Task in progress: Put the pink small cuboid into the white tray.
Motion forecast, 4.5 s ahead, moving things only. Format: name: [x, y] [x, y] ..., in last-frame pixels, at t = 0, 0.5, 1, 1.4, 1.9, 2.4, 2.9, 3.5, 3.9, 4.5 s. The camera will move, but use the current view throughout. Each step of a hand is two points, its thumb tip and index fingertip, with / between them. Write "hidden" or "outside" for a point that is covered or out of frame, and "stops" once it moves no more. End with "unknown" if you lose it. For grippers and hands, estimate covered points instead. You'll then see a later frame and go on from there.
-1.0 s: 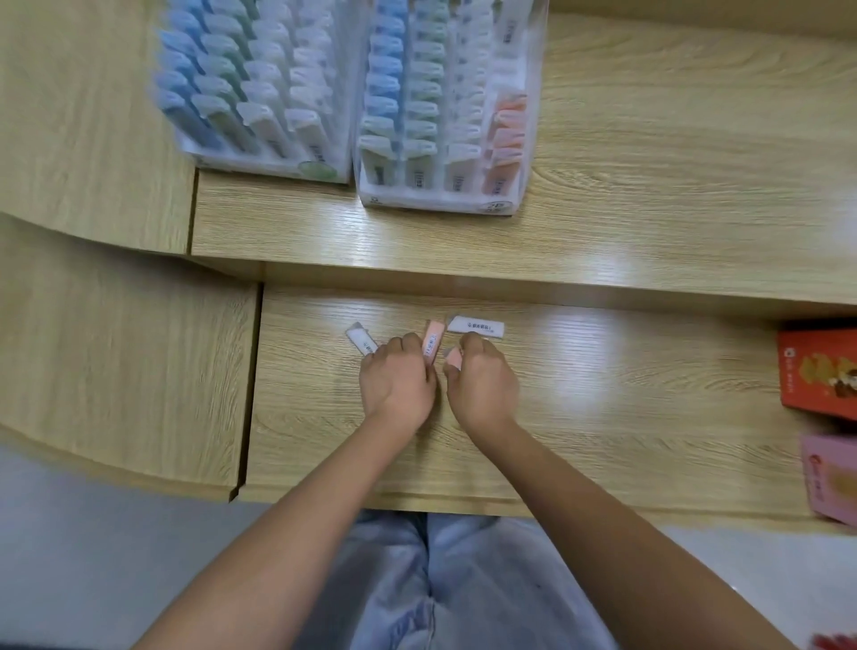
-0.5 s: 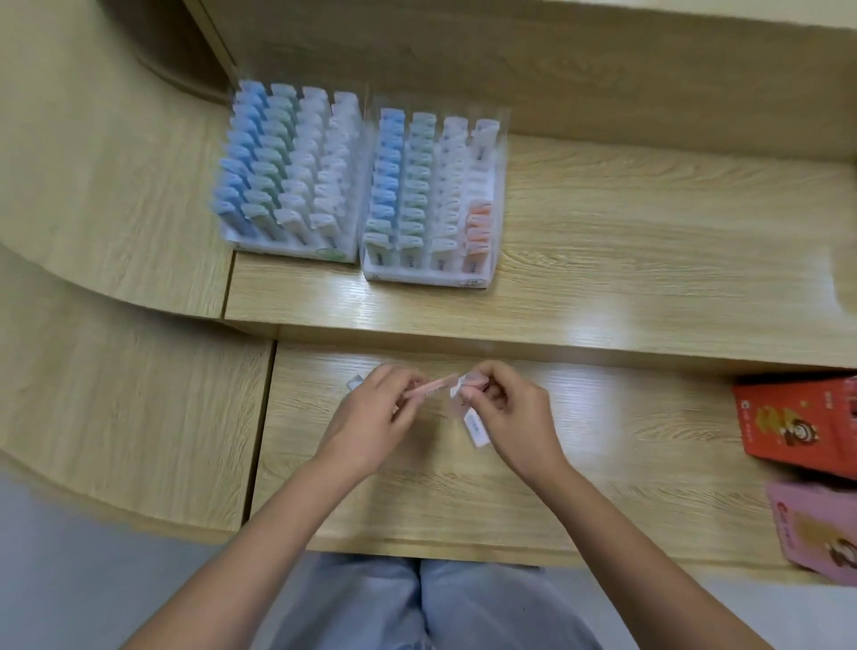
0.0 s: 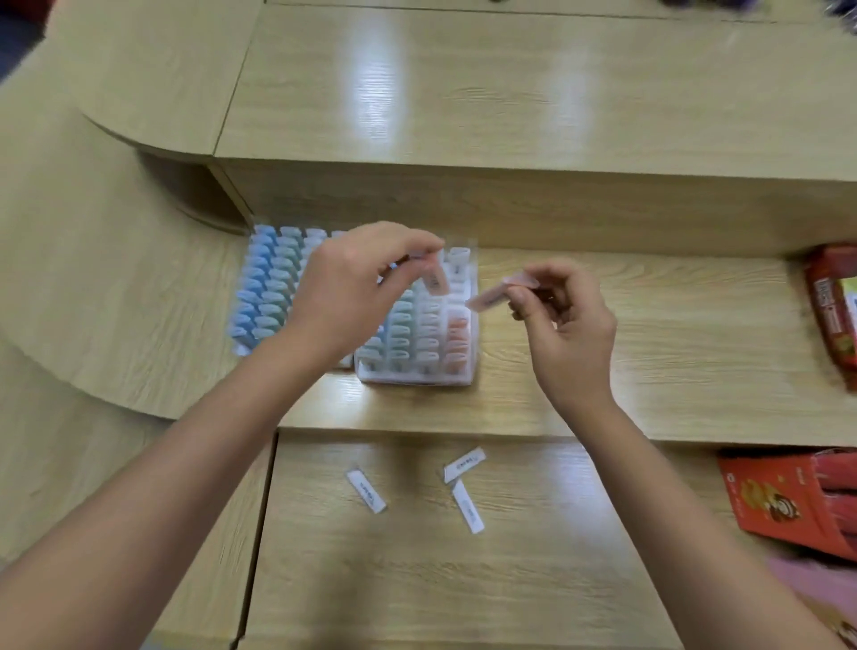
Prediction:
pink small cuboid: [434, 275] [458, 290] [459, 300] stops
pink small cuboid: [499, 291] [470, 291] [469, 297] [459, 300] stops
white small cuboid: [366, 490] [366, 490] [366, 490] [366, 490] [366, 490] [366, 488] [370, 483] [453, 232] [456, 249] [459, 254]
white small cuboid: [467, 507] [467, 507] [467, 507] [467, 507] [467, 507] [461, 485] [453, 482] [497, 237] [470, 258] [464, 268]
left hand: [430, 256]/[436, 238] [461, 266]/[469, 263] [462, 285]/[469, 285] [454, 280]/[478, 270] [361, 436]/[373, 426] [360, 490]/[360, 471] [373, 482]/[374, 465] [440, 218]/[453, 194] [456, 246]/[459, 231] [459, 254]/[461, 245]
right hand: [513, 284]/[526, 269] [482, 286]/[478, 280] [475, 300]/[468, 301] [485, 310]/[462, 296] [513, 415]/[500, 401] [458, 490]/[468, 475] [454, 494]/[447, 475] [512, 235]/[518, 220] [483, 257]/[482, 255] [473, 270]/[472, 274]

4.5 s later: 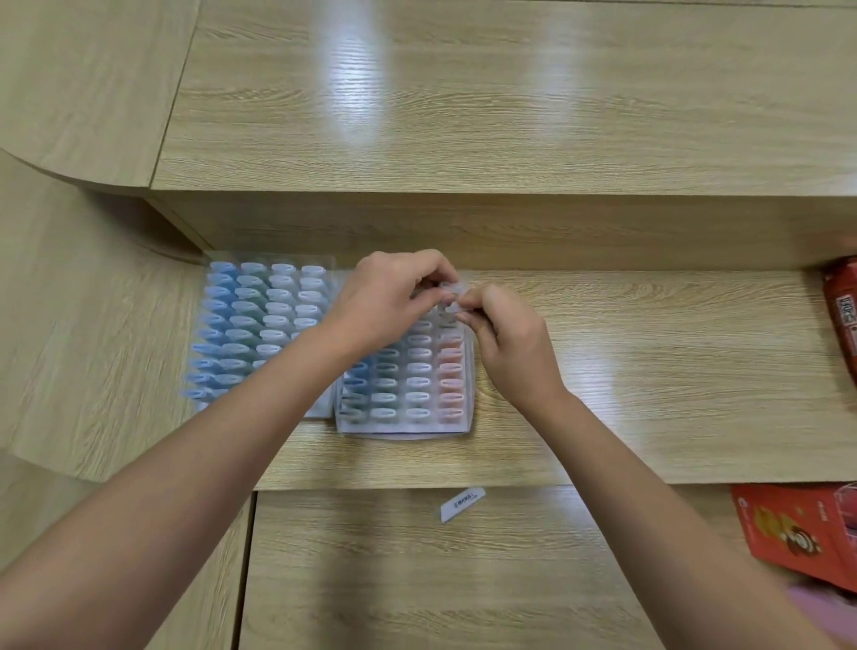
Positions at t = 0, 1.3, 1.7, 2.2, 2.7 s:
white small cuboid: [462, 504] [460, 497] [451, 504] [472, 506] [465, 296]
left hand: [449, 292]/[451, 280] [413, 328]/[443, 306] [378, 522]/[393, 506] [376, 535]/[392, 518] [397, 386]/[401, 336]
right hand: [466, 309]/[465, 314] [477, 519]/[463, 510] [459, 525]/[446, 497] [452, 536]/[443, 524] [478, 292]/[472, 286]

